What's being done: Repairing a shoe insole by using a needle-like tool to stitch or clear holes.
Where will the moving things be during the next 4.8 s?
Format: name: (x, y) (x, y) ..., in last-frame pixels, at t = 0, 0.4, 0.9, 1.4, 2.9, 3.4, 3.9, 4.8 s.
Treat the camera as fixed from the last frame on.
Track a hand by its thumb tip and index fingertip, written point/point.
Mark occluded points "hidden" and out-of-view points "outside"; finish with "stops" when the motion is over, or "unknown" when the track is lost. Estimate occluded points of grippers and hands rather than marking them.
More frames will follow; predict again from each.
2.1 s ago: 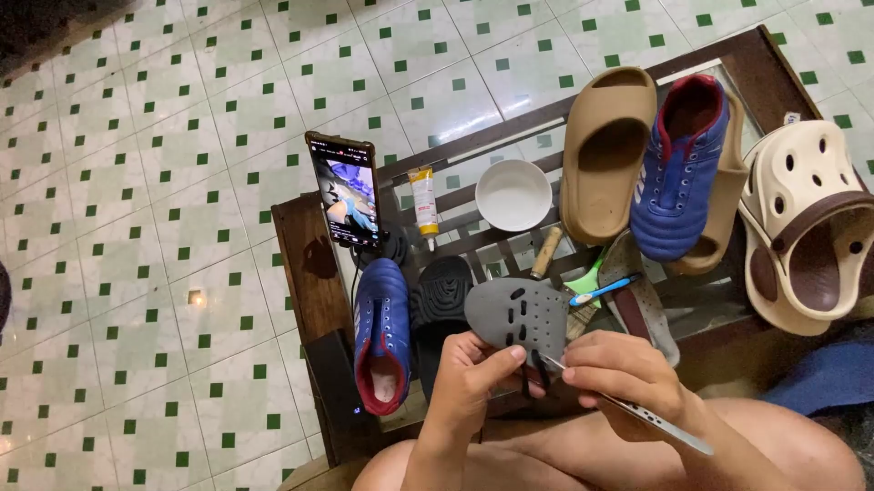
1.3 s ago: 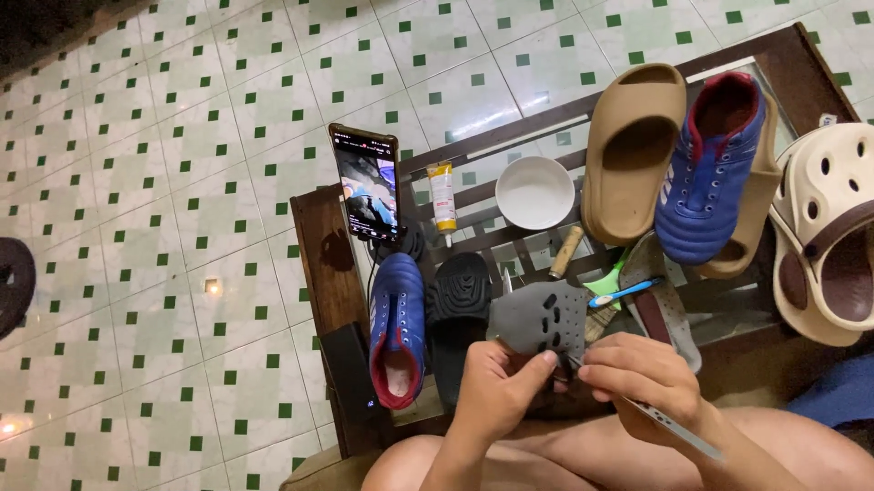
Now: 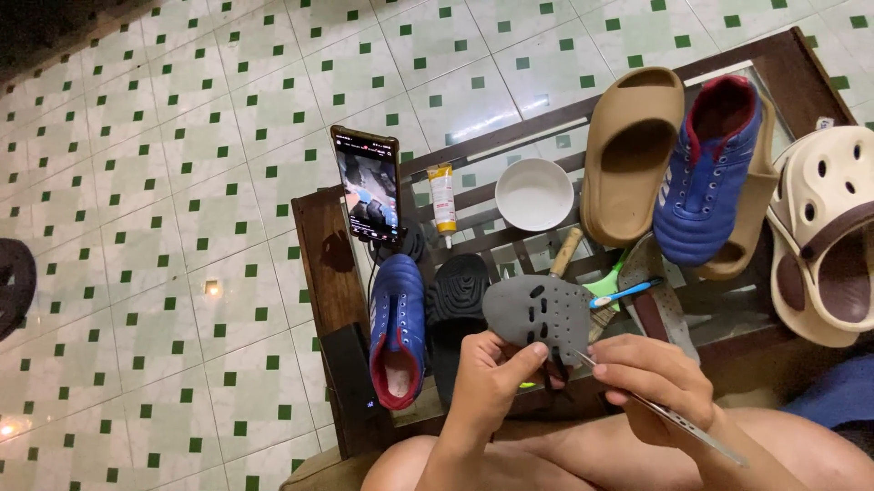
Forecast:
metal tweezers: (661, 409) (650, 414) (646, 412) (640, 402) (666, 407) stops
right hand: (604, 392)/(597, 370) (591, 400)/(587, 378) (589, 393)/(585, 376) (584, 384)/(581, 372) (610, 392)/(600, 372) stops

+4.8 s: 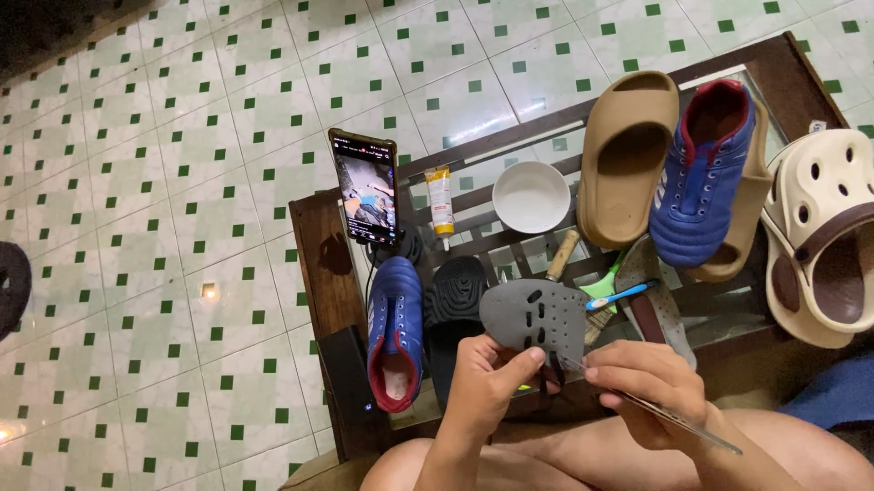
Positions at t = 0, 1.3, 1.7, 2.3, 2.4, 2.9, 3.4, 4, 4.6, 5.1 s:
metal tweezers: (657, 411) (647, 412) (643, 413) (644, 417) (643, 418) (643, 418) (640, 422) (645, 416) (641, 411) (639, 406)
right hand: (602, 394)/(590, 375) (591, 403)/(582, 380) (587, 403)/(580, 381) (591, 405)/(582, 381) (589, 406)/(581, 384) (593, 406)/(584, 384) (587, 409)/(581, 386) (588, 395)/(586, 376) (584, 389)/(581, 377) (584, 385)/(578, 374)

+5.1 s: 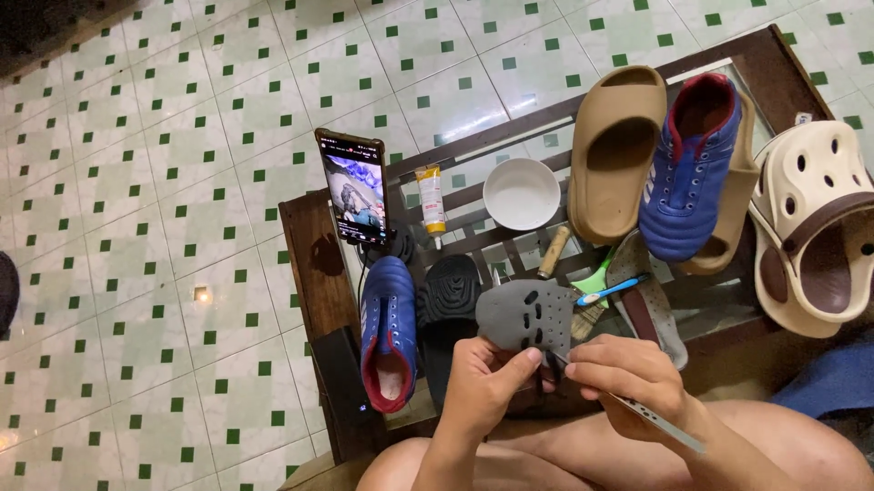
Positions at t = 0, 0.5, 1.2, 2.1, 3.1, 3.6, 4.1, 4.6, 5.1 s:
metal tweezers: (630, 404) (643, 416) (634, 421) (645, 411) (643, 408) (643, 408) (637, 409) (633, 413) (631, 400)
right hand: (576, 384)/(570, 373) (591, 402)/(582, 380) (581, 401)/(576, 382) (591, 395)/(583, 381) (587, 396)/(579, 374) (590, 395)/(581, 376) (585, 401)/(576, 379) (579, 393)/(575, 380) (577, 385)/(572, 377)

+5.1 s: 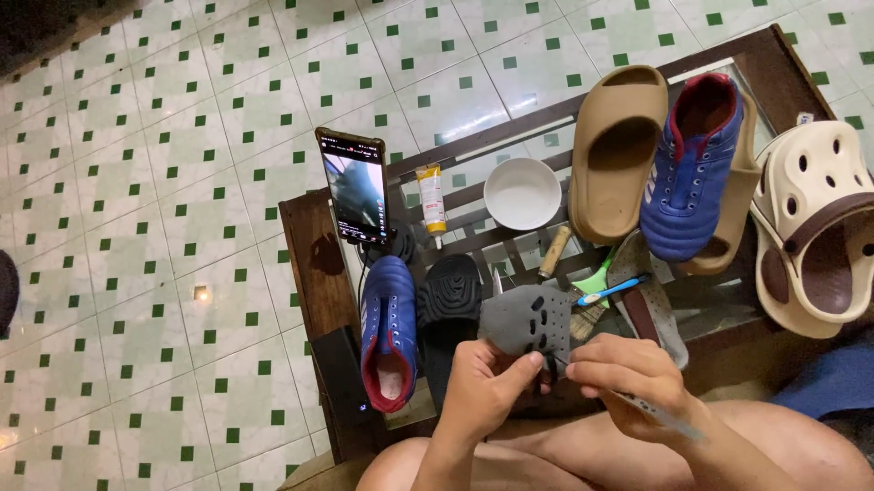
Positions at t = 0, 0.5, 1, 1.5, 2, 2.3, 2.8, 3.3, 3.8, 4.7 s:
gray perforated insole with black lace: (527, 322) (529, 319) (528, 320) (532, 324) (522, 315) (522, 314) (497, 309) (531, 326) (553, 321) (558, 311)
metal tweezers: (631, 400) (641, 412) (636, 414) (628, 393) (645, 410) (639, 407) (638, 404) (604, 334) (619, 327) (621, 320)
left hand: (534, 361)/(539, 365) (527, 356)/(540, 353) (530, 357)/(539, 351) (539, 363)/(545, 361) (524, 351)/(533, 346) (519, 351)/(529, 341) (504, 343)/(487, 296) (519, 358)/(528, 348) (503, 342)/(475, 314) (539, 371)/(548, 362)
right hand: (576, 385)/(572, 377) (589, 403)/(580, 381) (581, 398)/(576, 381) (576, 383)/(571, 375) (590, 395)/(583, 375) (588, 391)/(579, 372) (587, 390)/(581, 371) (597, 344)/(574, 364) (620, 324)/(607, 356) (627, 310)/(609, 343)

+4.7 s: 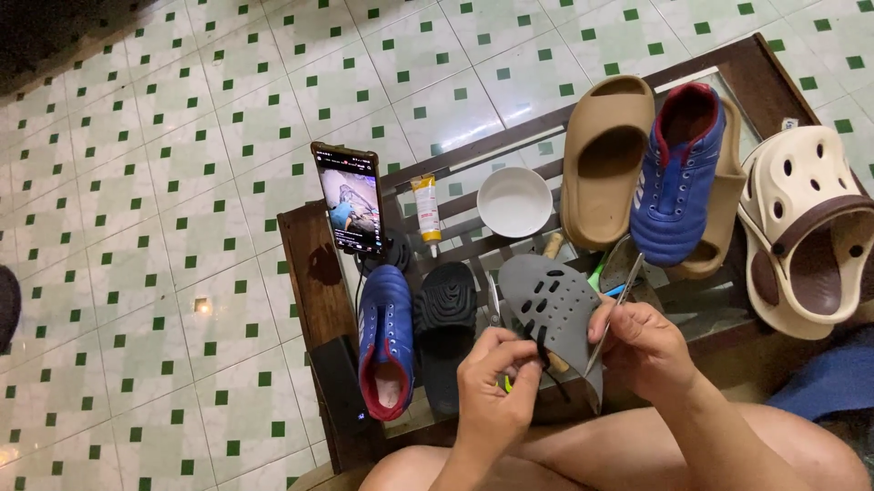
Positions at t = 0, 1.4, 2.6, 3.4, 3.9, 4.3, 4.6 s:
gray perforated insole with black lace: (552, 308) (545, 313) (533, 315) (536, 314) (539, 315) (533, 313) (532, 312)
metal tweezers: (613, 316) (604, 316) (618, 395) (612, 391) (619, 398) (620, 402) (607, 406)
left hand: (533, 367)/(542, 358) (522, 351)/(534, 330) (512, 345)/(518, 360) (521, 347)/(540, 346) (525, 355)/(532, 372) (515, 343)/(529, 351) (516, 345)/(518, 363)
right hand: (619, 307)/(601, 339) (609, 318)/(593, 343) (568, 388)/(566, 371) (562, 379)/(560, 365) (568, 388)/(565, 370) (567, 390)/(565, 374) (556, 391)/(556, 377)

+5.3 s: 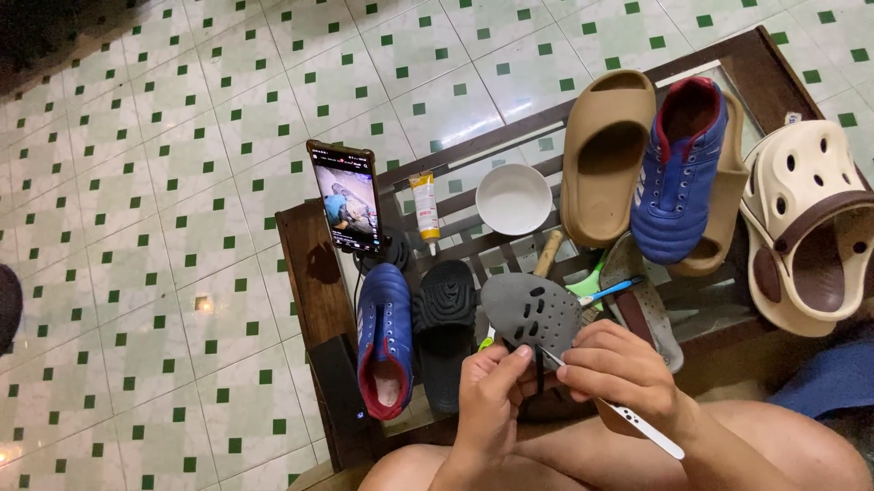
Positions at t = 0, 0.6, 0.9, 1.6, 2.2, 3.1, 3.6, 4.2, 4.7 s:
left hand: (522, 351)/(526, 367) (523, 352)/(536, 359) (512, 345)/(519, 354) (516, 345)/(531, 347) (514, 343)/(529, 345) (522, 348)/(527, 360) stops

